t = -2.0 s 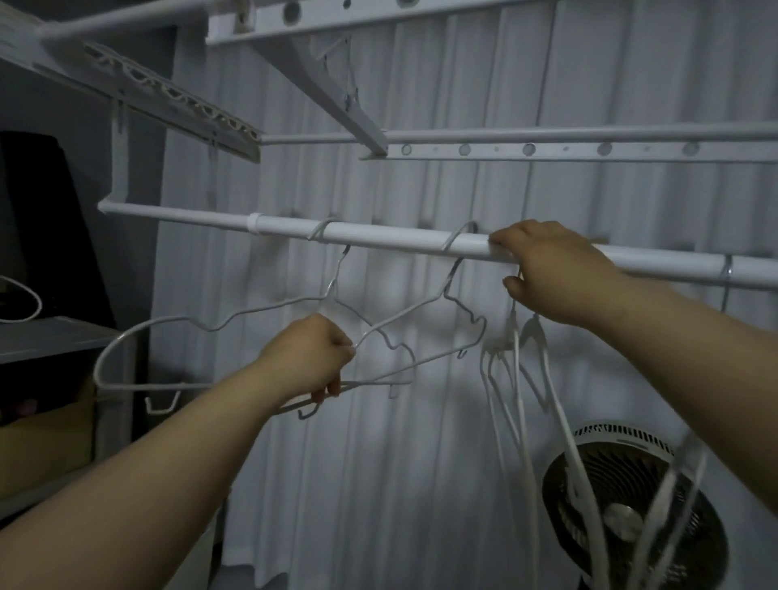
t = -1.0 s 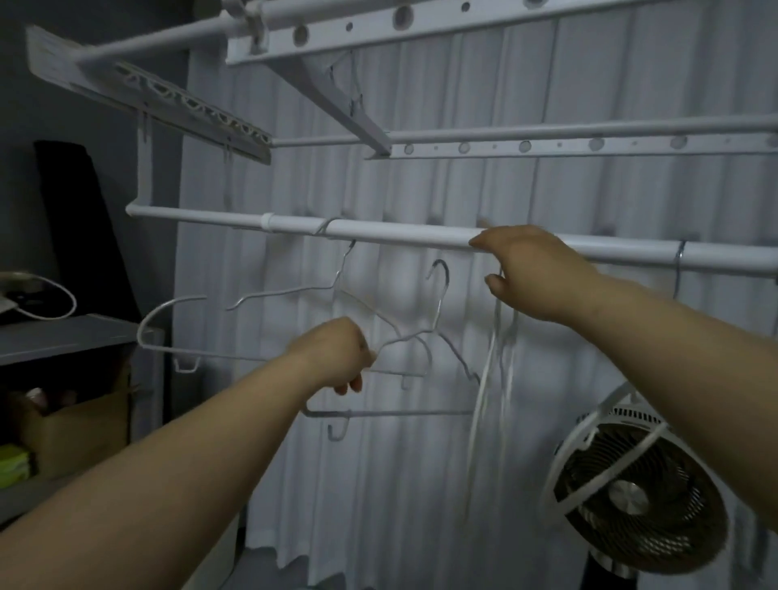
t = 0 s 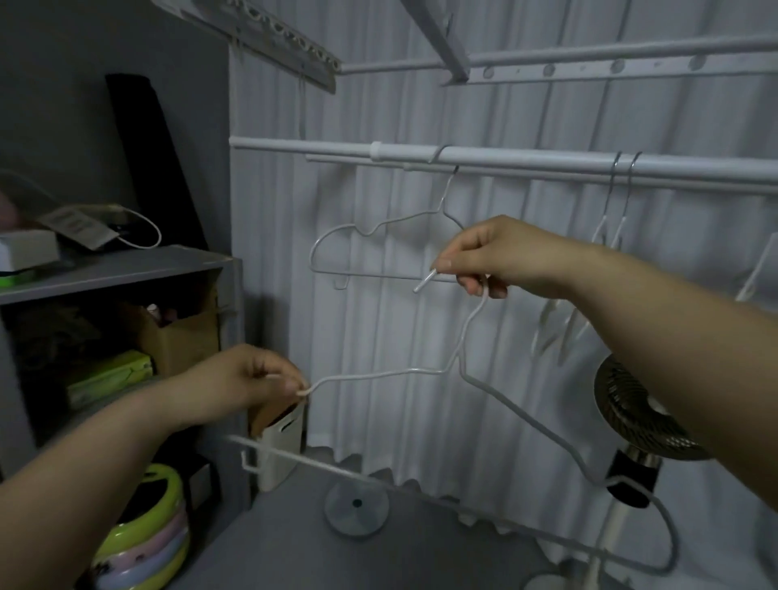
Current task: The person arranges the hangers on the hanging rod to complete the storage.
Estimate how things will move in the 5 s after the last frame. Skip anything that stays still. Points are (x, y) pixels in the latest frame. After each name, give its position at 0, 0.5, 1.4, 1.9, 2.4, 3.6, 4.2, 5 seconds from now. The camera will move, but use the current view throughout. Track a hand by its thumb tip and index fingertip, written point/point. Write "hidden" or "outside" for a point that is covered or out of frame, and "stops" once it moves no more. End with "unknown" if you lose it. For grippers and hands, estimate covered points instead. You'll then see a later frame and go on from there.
gray wire hanger: (456, 426) (471, 354) (528, 256) (555, 277) (556, 290) stops
gray wire hanger: (407, 243) (407, 243) (407, 243) (407, 243) (412, 245) (465, 280) (411, 344) (371, 350)
left hand: (325, 398)/(318, 398) (468, 345)/(466, 339) (523, 231)/(542, 230) (558, 249)/(573, 247) (489, 210)/(477, 204) (430, 241)/(433, 246) (346, 296)/(339, 306) (404, 350)/(396, 323)
right hand: (432, 268)/(435, 276) (492, 210)/(494, 213) (611, 184)/(611, 144) (608, 184)/(600, 149) (562, 169)/(561, 132) (559, 164)/(561, 149) (444, 232)/(432, 229) (410, 204)/(412, 209)

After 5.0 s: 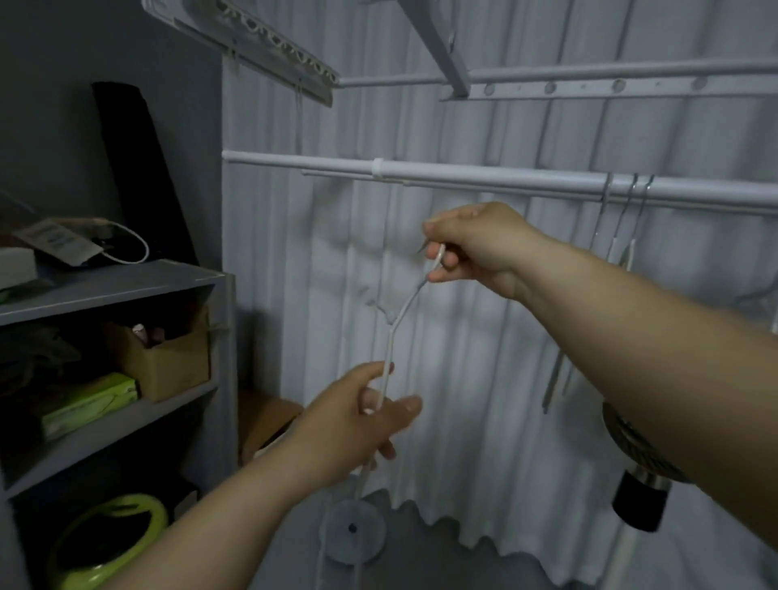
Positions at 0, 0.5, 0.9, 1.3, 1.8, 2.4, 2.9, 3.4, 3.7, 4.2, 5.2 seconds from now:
gray wire hanger: (569, 341) (569, 341) (569, 341) (569, 341) (543, 306) (552, 301) (575, 310) (575, 310) (575, 310) (575, 310) (540, 289)
gray wire hanger: (379, 389) (435, 367) (486, 302) (508, 281) (452, 278) (368, 263) (362, 262) stops
white plastic hanger: (590, 341) (590, 341) (590, 341) (590, 341) (572, 306) (577, 305) (608, 324) stops
white plastic hanger: (614, 341) (614, 341) (614, 341) (614, 341) (595, 303) (606, 300) (627, 319) stops
left hand: (416, 391)/(406, 360) (431, 343)/(453, 334) (489, 256)/(512, 252) (513, 242)/(527, 239) (453, 250)/(469, 254) (366, 238)/(378, 240) (393, 194)/(389, 181) (587, 333)/(568, 277) (612, 360)/(564, 308) (614, 368)/(583, 324) (501, 313)/(513, 299)
right hand: (419, 232)/(424, 238) (477, 230)/(468, 209) (599, 192)/(588, 163) (605, 206)/(598, 172) (547, 187)/(544, 164) (548, 188)/(543, 175) (548, 194)/(545, 158) (588, 199)/(599, 170) (584, 194)/(597, 171) (580, 198)/(593, 166) (576, 206)/(605, 160)

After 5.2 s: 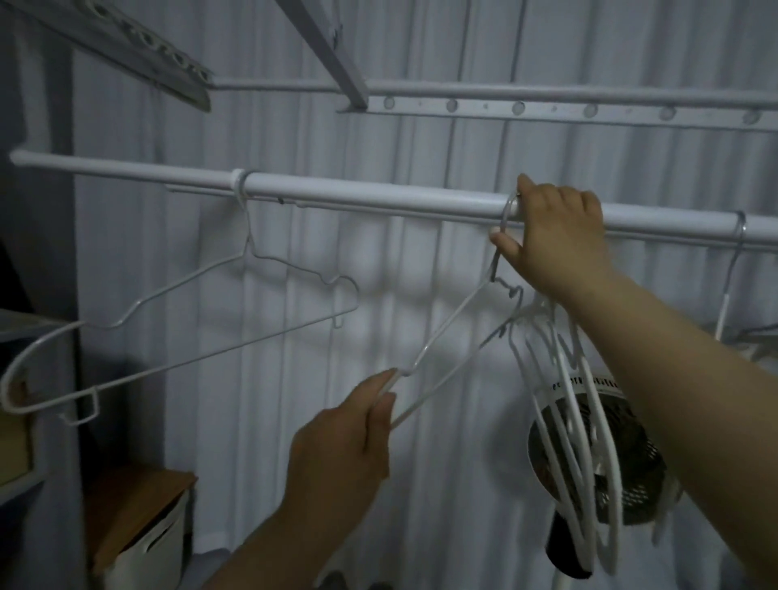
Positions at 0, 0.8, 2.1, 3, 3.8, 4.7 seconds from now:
gray wire hanger: (456, 341) (276, 318) (242, 318) stops
white plastic hanger: (553, 395) (553, 395) (553, 395) (460, 350) (277, 333) (274, 313)
left hand: (398, 397)/(419, 363) (167, 350)/(186, 328) (527, 341)/(525, 342) (467, 336)/(479, 325) (275, 298)/(288, 295) (602, 381)/(541, 319)
right hand: (491, 232)/(519, 176) (488, 236)/(506, 186) (545, 237)/(513, 188) (535, 229)/(522, 180) (517, 230)/(512, 186) (561, 229)/(560, 185)

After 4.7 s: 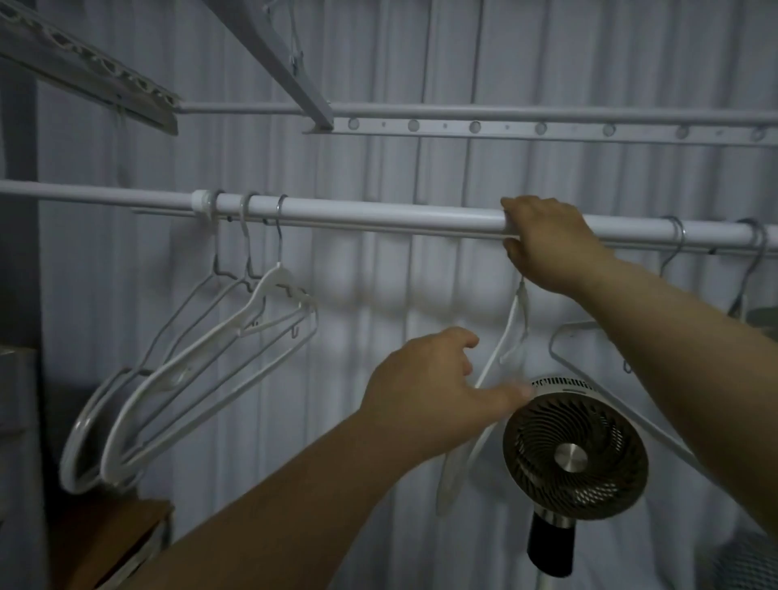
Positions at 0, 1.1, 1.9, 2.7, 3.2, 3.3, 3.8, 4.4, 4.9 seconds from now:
white plastic hanger: (496, 371) (312, 353) (301, 344) (270, 336) stops
white plastic hanger: (650, 371) (650, 371) (650, 371) (650, 371) (650, 371) (650, 371) (602, 399) (441, 384) (345, 370)
left hand: (531, 376)/(482, 322) (281, 341)/(283, 364) (237, 343)/(240, 369) (272, 324)/(291, 316) (647, 422)/(675, 431) (710, 401)/(731, 413) (711, 392)/(663, 343) (482, 363)/(483, 328) (338, 353)/(364, 319)
right hand: (503, 238)/(501, 197) (493, 239)/(491, 203) (495, 242)/(500, 205) (510, 245)/(511, 207) (709, 254)/(700, 217) (699, 260)/(694, 213) (711, 261)/(694, 208) (569, 247)/(561, 200) (456, 245)/(446, 204)

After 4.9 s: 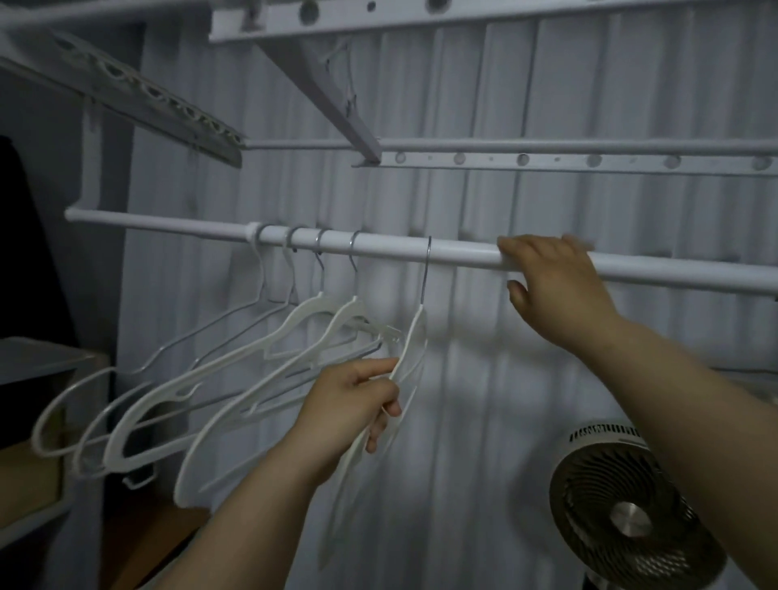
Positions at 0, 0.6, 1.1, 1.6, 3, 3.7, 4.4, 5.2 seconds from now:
white plastic hanger: (389, 401) (364, 390) (373, 387) (353, 373) stops
gray wire hanger: outside outside outside outside outside (494, 434) (385, 411) (389, 410)
white plastic hanger: outside outside outside outside outside (607, 452) (451, 416) (461, 416)
left hand: (387, 391)/(414, 357) (350, 375)/(379, 352) (357, 376)/(370, 348) (476, 366)/(481, 357) outside (505, 433)/(540, 419) (384, 396)/(395, 383) (379, 407)/(406, 384)
right hand: (511, 284)/(501, 242) (509, 287)/(502, 242) (507, 285)/(503, 237) (591, 278)/(583, 232) outside (601, 389)/(583, 346) (438, 358)/(437, 323) (449, 361)/(459, 326)

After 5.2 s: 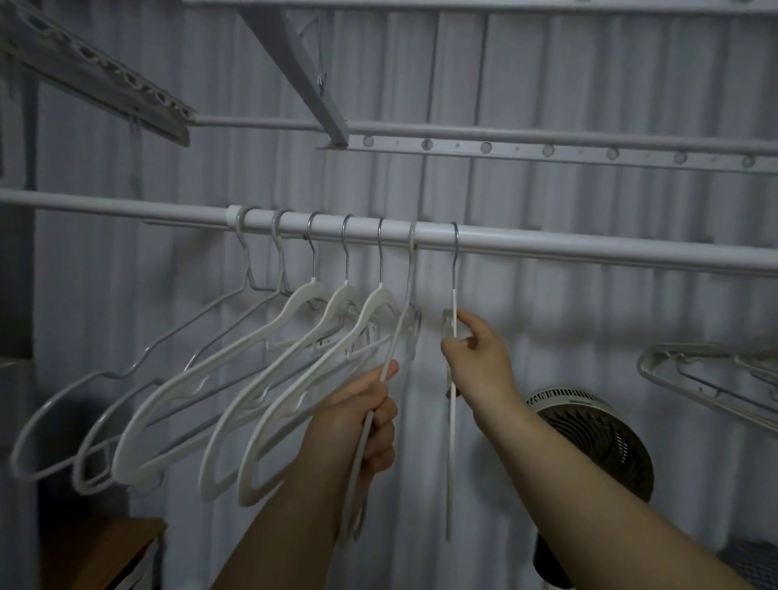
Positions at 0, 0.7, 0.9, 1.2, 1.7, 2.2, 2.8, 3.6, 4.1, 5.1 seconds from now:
gray wire hanger: (383, 389) (398, 394) (405, 386) stops
white plastic hanger: (729, 380) (729, 380) (729, 380) (729, 380) (729, 380) (684, 401) (621, 407) (537, 375) (457, 370) (411, 374)
white plastic hanger: outside outside outside outside outside outside outside outside outside (592, 403)
left hand: (383, 386)/(404, 362) (393, 373)/(410, 367) (376, 369)/(380, 343) (434, 377)/(450, 352) outside outside outside (724, 436)/(698, 392) (594, 432)/(585, 403) (513, 414)/(505, 404)
right hand: (443, 338)/(447, 305) (452, 334)/(461, 303) (458, 321)/(471, 299) (507, 328)/(509, 306) outside outside outside outside (721, 381)/(725, 396) (560, 363)/(549, 373)

